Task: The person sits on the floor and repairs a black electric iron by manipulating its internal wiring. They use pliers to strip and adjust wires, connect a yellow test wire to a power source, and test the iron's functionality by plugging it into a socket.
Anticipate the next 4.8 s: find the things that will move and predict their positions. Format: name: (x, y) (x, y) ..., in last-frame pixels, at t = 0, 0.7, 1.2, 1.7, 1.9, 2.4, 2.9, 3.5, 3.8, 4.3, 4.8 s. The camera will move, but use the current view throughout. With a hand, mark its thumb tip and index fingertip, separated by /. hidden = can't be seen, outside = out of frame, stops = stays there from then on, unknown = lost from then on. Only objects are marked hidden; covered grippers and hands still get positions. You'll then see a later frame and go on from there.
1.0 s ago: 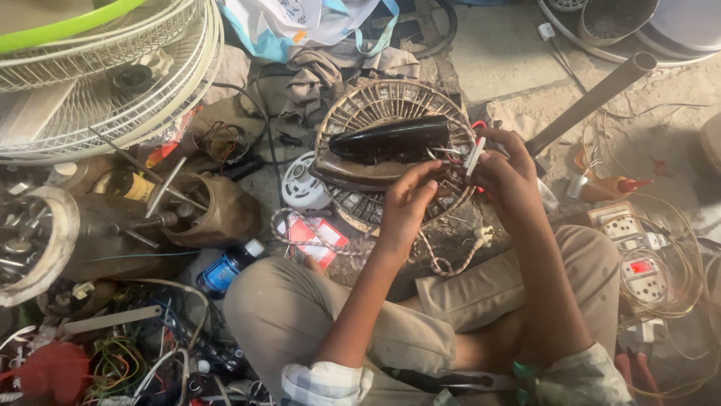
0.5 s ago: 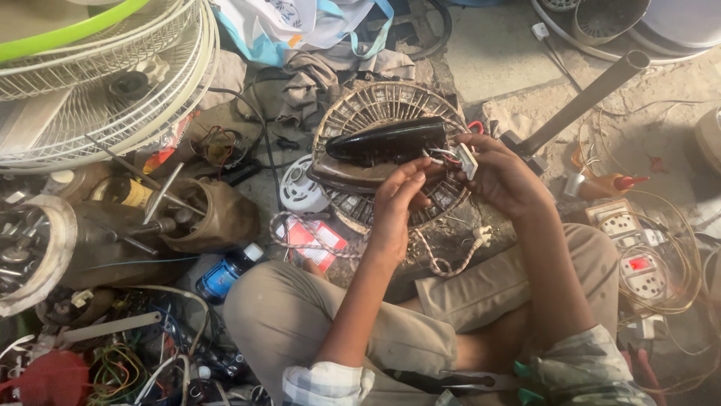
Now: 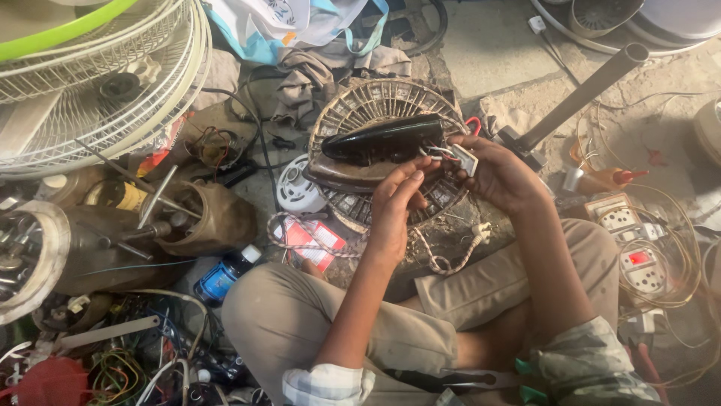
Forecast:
white wired terminal connector: (464, 160) (460, 170) (463, 178) (457, 179) (455, 179) (455, 177) (441, 182) (454, 182) (450, 183) (446, 183) (442, 180)
left hand: (419, 174)/(429, 161) (412, 174)/(425, 160) (390, 173)/(402, 171) (379, 171)/(389, 170) (378, 171)/(387, 169) (412, 178)/(419, 174) (421, 178)/(428, 176) (407, 172)/(427, 173) (410, 173)/(420, 170) (428, 164)/(436, 168) (419, 159)/(424, 163)
right hand: (472, 148)/(454, 140) (468, 161)/(456, 147) (456, 177)/(463, 162) (462, 162)/(466, 159) (464, 159)/(468, 157) (452, 172)/(457, 166) (432, 183)/(440, 180) (450, 194)/(449, 183) (469, 177)/(469, 167) (446, 164)/(450, 160) (451, 170)/(439, 151)

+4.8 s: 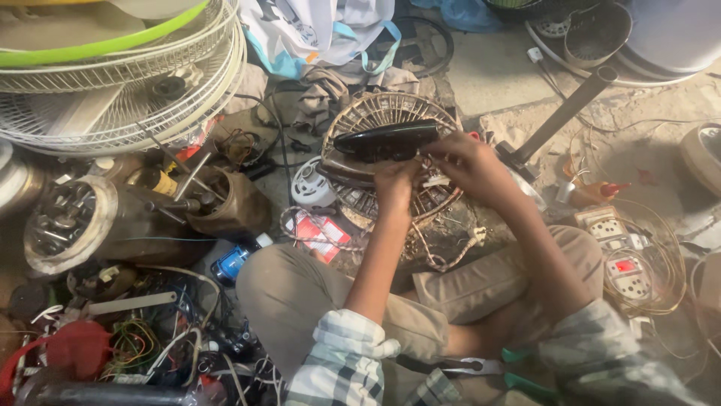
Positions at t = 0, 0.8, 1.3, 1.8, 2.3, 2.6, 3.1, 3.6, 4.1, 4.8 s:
right hand: (441, 165)/(431, 148) (443, 176)/(431, 162) (441, 169)/(437, 159) stops

